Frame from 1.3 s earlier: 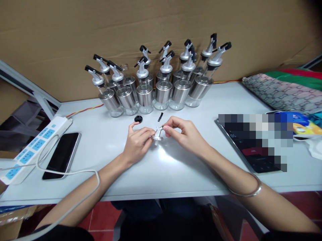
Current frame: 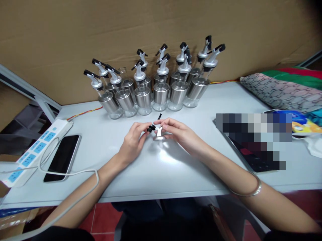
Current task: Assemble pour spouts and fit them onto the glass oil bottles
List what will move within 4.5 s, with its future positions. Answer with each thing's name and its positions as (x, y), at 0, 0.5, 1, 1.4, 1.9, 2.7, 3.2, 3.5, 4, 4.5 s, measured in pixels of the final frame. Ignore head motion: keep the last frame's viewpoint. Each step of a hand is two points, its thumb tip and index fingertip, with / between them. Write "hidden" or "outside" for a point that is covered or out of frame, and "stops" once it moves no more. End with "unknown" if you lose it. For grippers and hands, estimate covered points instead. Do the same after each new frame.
silver pour spout body: (159, 134) (160, 137) (160, 137) (166, 117) (158, 125) (159, 129) (159, 131) (157, 132) (158, 131) (160, 133)
black ribbed round stopper: (151, 128) (153, 128) (153, 130) (154, 134) (153, 131) (154, 136) (155, 137) (152, 139) (154, 137) (156, 140)
left hand: (147, 132)/(152, 123) (149, 133)/(145, 129) (150, 135)/(153, 133) (151, 138)/(151, 136) (151, 136)/(150, 127) (152, 140)/(158, 127) (151, 140)/(157, 129) (149, 141)/(155, 130) (155, 142)/(158, 128) (158, 145)/(160, 130)
right hand: (161, 125)/(161, 129) (161, 127)/(160, 129) (162, 126)/(161, 128) (176, 112)/(177, 114) (169, 119)/(169, 120) (166, 121)/(168, 124) (164, 122)/(167, 126) (162, 123)/(167, 127) (165, 123)/(170, 126) (166, 126)/(171, 127)

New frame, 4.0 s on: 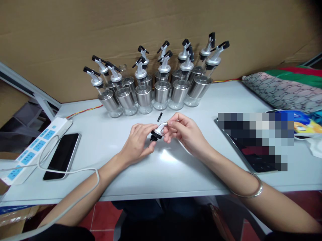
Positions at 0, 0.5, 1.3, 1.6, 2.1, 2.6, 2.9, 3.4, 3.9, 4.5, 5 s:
silver pour spout body: (159, 131) (161, 132) (161, 134) (156, 136) (153, 132) (152, 132) (152, 134) (153, 136) (154, 135) (156, 128) (153, 130)
left hand: (155, 141)/(159, 127) (158, 145)/(161, 129) (159, 145)/(161, 134) (153, 141)/(157, 133) (156, 141)/(153, 132) (153, 143)/(148, 144) (153, 145)/(148, 146) (151, 148)/(146, 149) (151, 146)/(146, 149) (155, 140)/(160, 130) (153, 142)/(160, 136)
right hand: (166, 122)/(171, 125) (167, 125)/(172, 126) (165, 126)/(170, 128) (161, 131)/(163, 136) (158, 139)/(151, 135) (158, 143)/(154, 135) (159, 146)/(150, 137) (159, 148)/(152, 142) (158, 147)/(153, 142) (159, 138)/(159, 134) (157, 144)/(159, 135)

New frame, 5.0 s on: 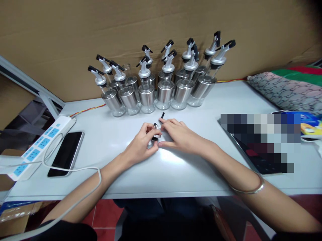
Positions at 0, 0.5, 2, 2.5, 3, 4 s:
silver pour spout body: (156, 130) (156, 134) (155, 134) (155, 138) (157, 141) (155, 138)
black ribbed round stopper: (155, 139) (152, 140) (151, 140) (151, 143) (152, 147) (151, 143)
thin black spout lever: (163, 116) (167, 128) (160, 129) (160, 132) (162, 135) (161, 131)
left hand: (156, 142)/(162, 136) (150, 145)/(157, 137) (153, 142)/(161, 123) (151, 144)/(161, 127) (155, 147)/(164, 131) (154, 144)/(163, 125)
right hand: (159, 144)/(161, 135) (174, 130)/(170, 124) (162, 135)/(165, 134) (160, 138)/(160, 134) (159, 144)/(166, 138) (160, 139)/(163, 132)

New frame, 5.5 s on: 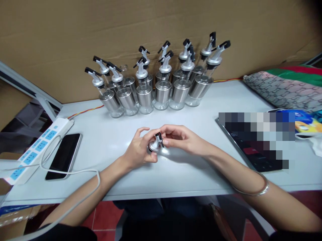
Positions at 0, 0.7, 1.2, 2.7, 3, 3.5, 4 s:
thin black spout lever: (160, 139) (160, 137) (160, 136) (157, 136) (158, 128) (157, 133) (160, 135)
left hand: (153, 149)/(161, 130) (154, 149)/(161, 130) (153, 148)/(161, 129) (156, 138)/(154, 133) (153, 133)/(149, 125) (156, 138)/(157, 131) (157, 138)/(158, 136)
right hand: (161, 142)/(158, 140) (162, 144)/(157, 139) (160, 144)/(156, 137) (159, 142)/(160, 138) (161, 134)/(164, 132) (159, 137)/(160, 137) (161, 135)/(160, 136)

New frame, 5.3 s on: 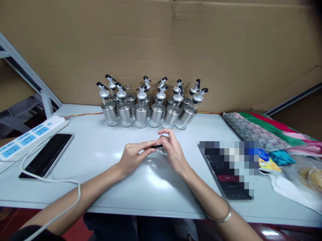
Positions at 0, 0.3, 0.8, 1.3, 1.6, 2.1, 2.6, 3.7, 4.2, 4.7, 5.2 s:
left hand: (155, 150)/(159, 143) (154, 148)/(157, 145) (154, 148)/(155, 144) (153, 146)/(155, 143) (152, 147)/(154, 145) (152, 146)/(154, 144) (152, 146)/(153, 145) (157, 150)/(153, 153) (156, 150)/(152, 152) (157, 152)/(154, 154) (154, 150)/(154, 155)
right hand: (160, 139)/(158, 135) (157, 140)/(156, 136) (158, 138)/(164, 147) (157, 139)/(163, 146) (158, 136)/(161, 147) (158, 137)/(157, 143) (161, 135)/(158, 140) (160, 134)/(158, 140) (159, 134)/(158, 140) (159, 136)/(157, 142) (158, 135)/(161, 147)

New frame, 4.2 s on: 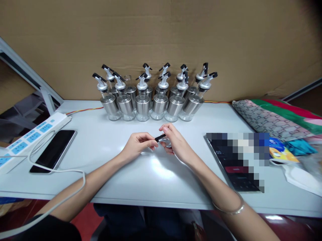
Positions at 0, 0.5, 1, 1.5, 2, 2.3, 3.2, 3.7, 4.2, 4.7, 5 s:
silver pour spout body: (167, 142) (166, 142) (167, 142) (165, 142) (166, 141) (166, 142) (164, 144) (163, 140) (161, 139) (165, 139) (167, 142)
right hand: (162, 126)/(161, 132) (161, 128)/(160, 134) (161, 127)/(164, 139) (166, 125)/(162, 137) (163, 127)/(164, 136) (162, 128)/(164, 136) (163, 136)/(163, 136) (160, 131)/(164, 139) (159, 132)/(162, 138) (163, 127)/(165, 139) (165, 124)/(163, 135)

